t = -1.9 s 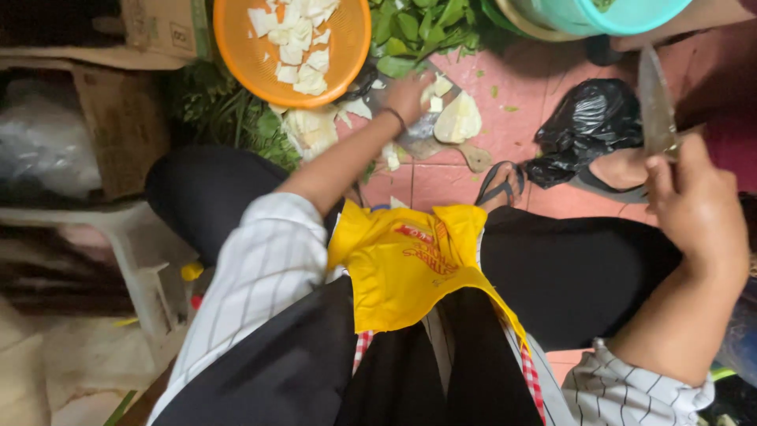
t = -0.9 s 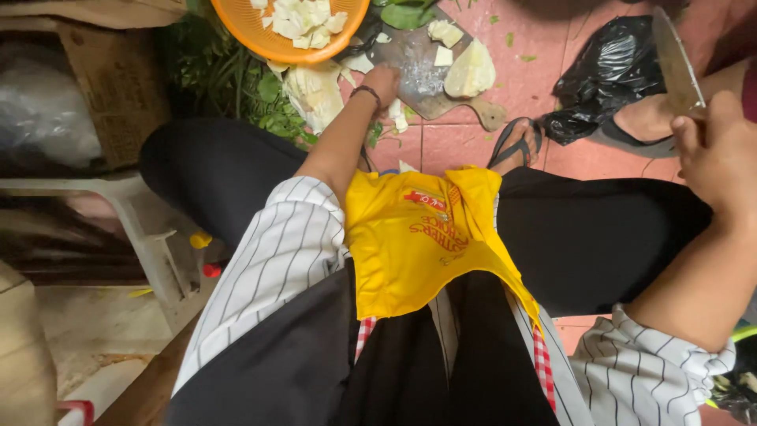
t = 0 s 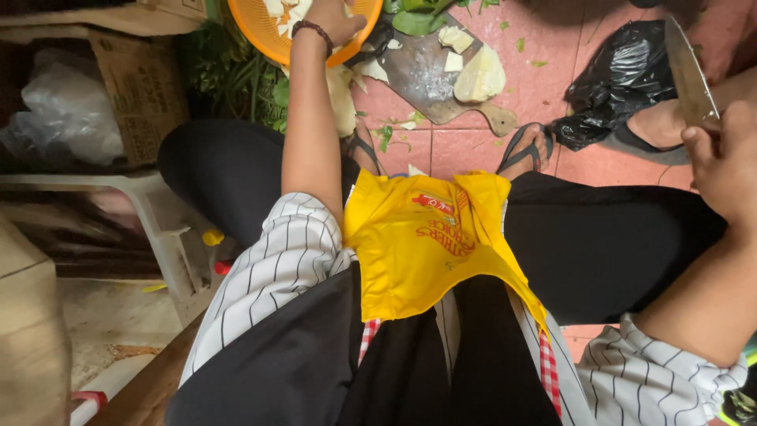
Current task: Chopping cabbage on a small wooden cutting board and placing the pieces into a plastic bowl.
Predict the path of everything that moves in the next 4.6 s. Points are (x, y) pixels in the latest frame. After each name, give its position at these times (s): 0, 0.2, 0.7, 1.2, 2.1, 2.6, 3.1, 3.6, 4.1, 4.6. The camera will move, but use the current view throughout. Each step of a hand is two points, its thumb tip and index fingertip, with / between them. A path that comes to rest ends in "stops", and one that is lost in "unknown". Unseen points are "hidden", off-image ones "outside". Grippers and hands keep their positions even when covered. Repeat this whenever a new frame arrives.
kitchen knife: (693, 85) (682, 84) (672, 71) (668, 65) outside outside outside outside outside outside
small cabbage chunk: (455, 39) (455, 39) (455, 39) (455, 39) outside outside outside outside outside outside
left hand: (364, 23)/(349, 3) (405, 34)/(404, 29) (417, 76)/(422, 65) (419, 7)/outside (342, 13)/outside outside outside outside outside outside
right hand: (687, 126)/(709, 129) (679, 124)/(704, 129) (664, 115)/(695, 121) (665, 108)/(694, 103) outside outside (264, 18)/outside (268, 17)/outside (268, 6)/outside outside

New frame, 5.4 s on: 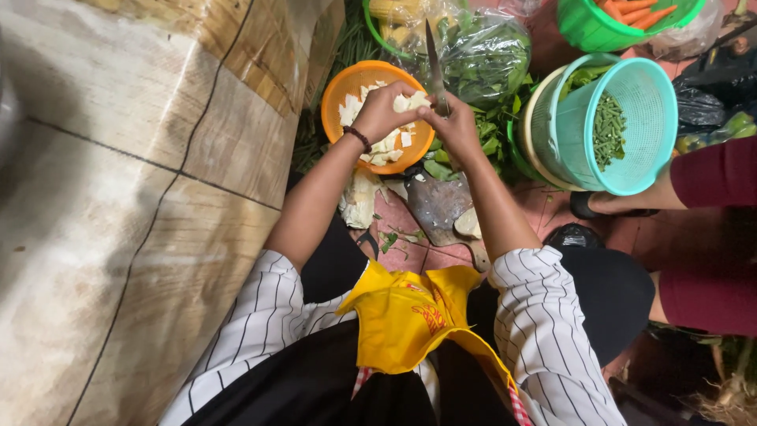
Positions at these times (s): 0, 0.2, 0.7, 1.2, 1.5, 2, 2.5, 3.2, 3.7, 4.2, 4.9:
kitchen knife: (438, 83) (446, 76) (452, 75) (455, 72) (454, 68) (454, 70) (452, 75) (441, 76) (437, 76) (452, 67) (451, 75)
left hand: (423, 111)/(412, 92) (420, 111)/(412, 95) (418, 104)/(420, 89) (416, 98)/(414, 92) (409, 95)/(410, 90) (415, 103)/(414, 105) (395, 85)/(400, 85) (413, 102)/(412, 82) (412, 108)/(417, 94) (406, 96)/(408, 81) (406, 87)/(405, 75)
right hand: (423, 106)/(426, 99) (426, 101)/(426, 105) (432, 93)/(429, 101) (424, 101)/(426, 88) (427, 101)/(425, 84) (429, 99)/(426, 88) (429, 99)/(427, 98) (416, 101)/(419, 93) (415, 105)/(420, 101) (435, 96)/(429, 91) (423, 91)/(424, 86)

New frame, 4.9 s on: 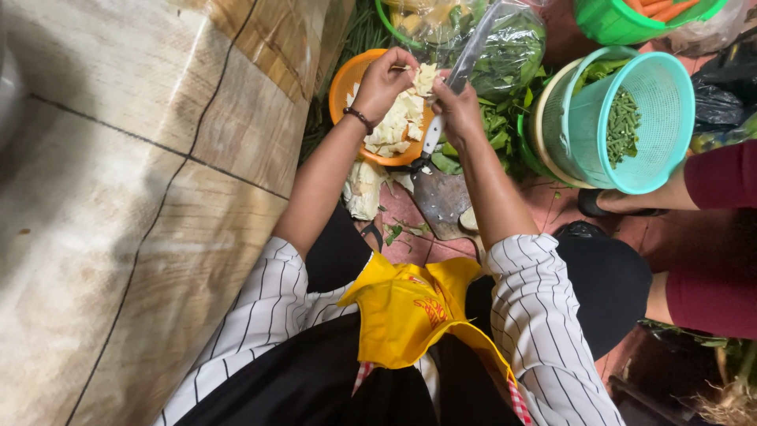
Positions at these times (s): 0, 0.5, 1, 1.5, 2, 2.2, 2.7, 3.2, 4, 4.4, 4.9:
kitchen knife: (464, 65) (458, 70) (446, 65) (434, 64) (438, 60) (441, 60) (436, 61) (441, 79) (524, 204) (477, 253) (459, 233)
small cabbage chunk: (425, 79) (416, 74) (403, 71) (397, 77) (399, 74) (403, 75) (397, 77) hidden hidden hidden hidden
left hand: (417, 76)/(416, 63) (398, 74)/(410, 62) (411, 73)/(410, 60) (410, 85)/(404, 72) (414, 80)/(410, 73) (407, 80)/(410, 72) (403, 86)/(393, 72) (392, 67)/(382, 47) (465, 221)/(444, 203) (454, 245)/(445, 212) (435, 222)/(434, 191)
right hand: (434, 80)/(436, 75) (433, 73)/(428, 70) (421, 70)/(422, 67) (414, 72)/(415, 72) (419, 66)/(417, 71) (423, 67)/(418, 77) (418, 70)/(418, 79) (442, 72)/(433, 60) (518, 223)/(517, 221) (473, 274)/(486, 268) (454, 248)/(458, 246)

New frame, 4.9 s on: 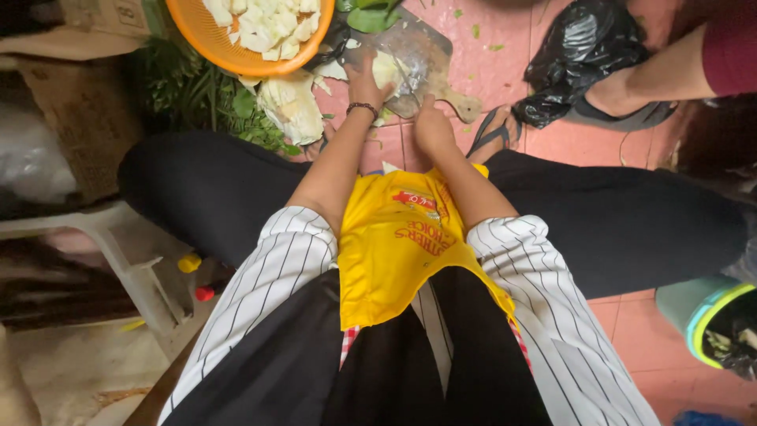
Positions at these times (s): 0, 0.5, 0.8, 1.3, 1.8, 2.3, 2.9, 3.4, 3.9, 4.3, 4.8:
kitchen knife: (419, 89) (413, 93) (407, 88) (401, 86) (426, 86) (435, 21) (459, 16) (462, 13) (465, 10) (452, 19) (398, 100)
large cabbage wedge: (387, 73) (388, 76) (389, 75) (382, 76) (362, 58) (403, 84) (414, 91) (410, 88) (406, 82) (398, 63) (368, 88)
left hand: (393, 87)/(371, 50) (392, 84)/(373, 54) (393, 84)/(372, 51) (387, 84)/(367, 52) (357, 52)/(346, 36) (391, 65)/(397, 62) (404, 100)/(413, 51) (412, 88)/(415, 48) (410, 74)/(409, 25) (406, 70)/(395, 29) (377, 95)/(361, 66)
right hand: (420, 110)/(426, 103) (419, 117)/(428, 118) (414, 114)/(423, 113) (406, 111)/(414, 110) (429, 111)/(433, 110) (417, 68)/(420, 58) (429, 67)/(437, 51) (422, 67)/(437, 51) (432, 59)/(437, 48) (431, 73)/(442, 65) (409, 125)/(419, 120)

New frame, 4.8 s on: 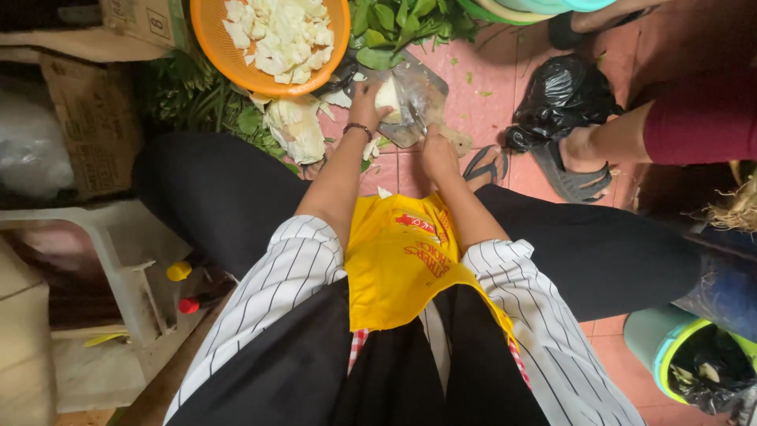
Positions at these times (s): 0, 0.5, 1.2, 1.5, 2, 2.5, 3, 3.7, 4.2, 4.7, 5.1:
kitchen knife: (413, 114) (399, 108) (409, 109) (407, 112) (404, 103) (409, 107) (403, 107) (409, 115) (411, 126) (407, 141) (412, 133)
large cabbage wedge: (388, 99) (391, 101) (400, 96) (399, 98) (397, 98) (400, 100) (397, 95) (404, 97) (405, 102) (398, 99) (405, 66)
left hand: (391, 110)/(381, 81) (396, 113)/(386, 87) (403, 103)/(393, 82) (402, 105)/(393, 87) (401, 106)/(393, 88) (404, 104)/(394, 87) (399, 100)/(388, 83) (406, 106)/(392, 87) (403, 104)/(396, 82) (401, 90)/(392, 68) (407, 55)/(398, 34)
right hand: (421, 137)/(430, 135) (415, 143)/(424, 139) (421, 141)/(426, 139) (419, 137)/(422, 146) (414, 121)/(417, 132) (419, 129)/(421, 147) (413, 116)/(413, 142) (421, 119)/(411, 145) (423, 146)/(427, 149) (433, 161)/(437, 148) (439, 172)/(439, 153)

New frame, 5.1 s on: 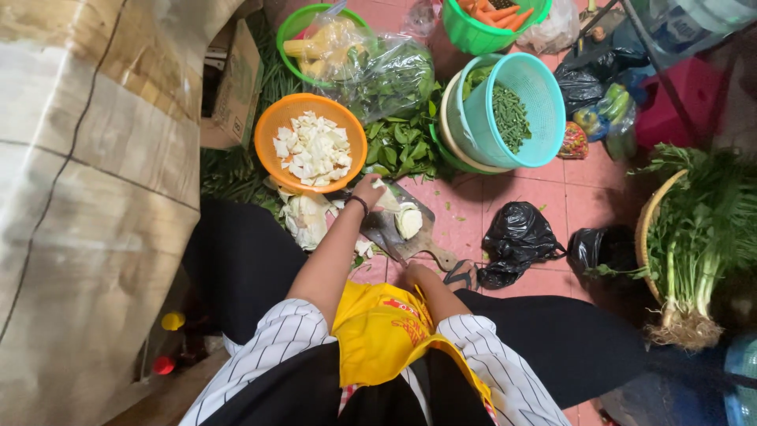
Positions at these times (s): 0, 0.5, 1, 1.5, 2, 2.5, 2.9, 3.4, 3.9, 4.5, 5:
kitchen knife: (386, 245) (387, 246) (390, 252) (409, 221) (399, 106) (364, 87) (363, 87) (365, 87) (337, 96) (346, 99) (335, 104)
large cabbage wedge: (384, 196) (395, 182) (396, 181) (404, 165) (368, 157) (355, 137) (348, 133) (348, 129) (352, 133) (350, 132) (352, 142)
left hand: (386, 189)/(382, 176) (387, 173)/(387, 160) (386, 169)/(388, 160) (394, 157)/(392, 144) (363, 151)/(360, 141) (345, 130)/(347, 120) (332, 120)/(340, 118) (343, 128)/(338, 122) (350, 130)/(342, 126) (345, 136)/(342, 124) (347, 141)/(344, 133)
right hand: (405, 278)/(406, 264) (406, 272)/(407, 267) (410, 278)/(410, 275) (415, 241)/(417, 233) (395, 139)/(407, 140) (364, 118)/(365, 125) (356, 130)/(367, 121) (356, 131)/(366, 120) (345, 140)/(368, 116) (350, 138)/(363, 122) (351, 142)/(359, 129)

